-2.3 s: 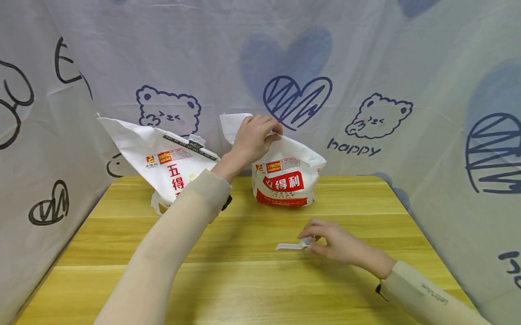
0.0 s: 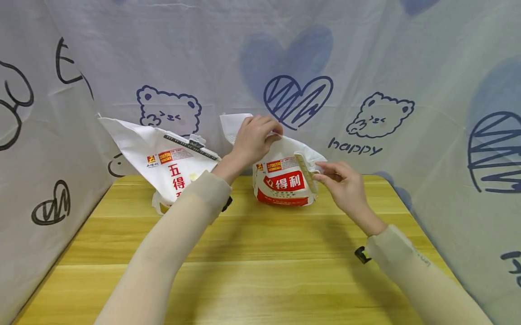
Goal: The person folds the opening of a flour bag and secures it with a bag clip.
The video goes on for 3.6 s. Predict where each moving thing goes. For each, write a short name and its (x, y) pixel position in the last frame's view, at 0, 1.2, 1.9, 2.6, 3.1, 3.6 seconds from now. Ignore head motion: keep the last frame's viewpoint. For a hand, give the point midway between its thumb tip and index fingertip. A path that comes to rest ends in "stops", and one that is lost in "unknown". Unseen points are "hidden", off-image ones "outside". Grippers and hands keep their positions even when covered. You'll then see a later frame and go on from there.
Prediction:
white and gold bag clip: (307, 173) (317, 138) (309, 139) (302, 148) (301, 151) (299, 153)
right hand: (311, 171) (322, 136) (314, 135) (305, 143) (301, 146) (299, 148)

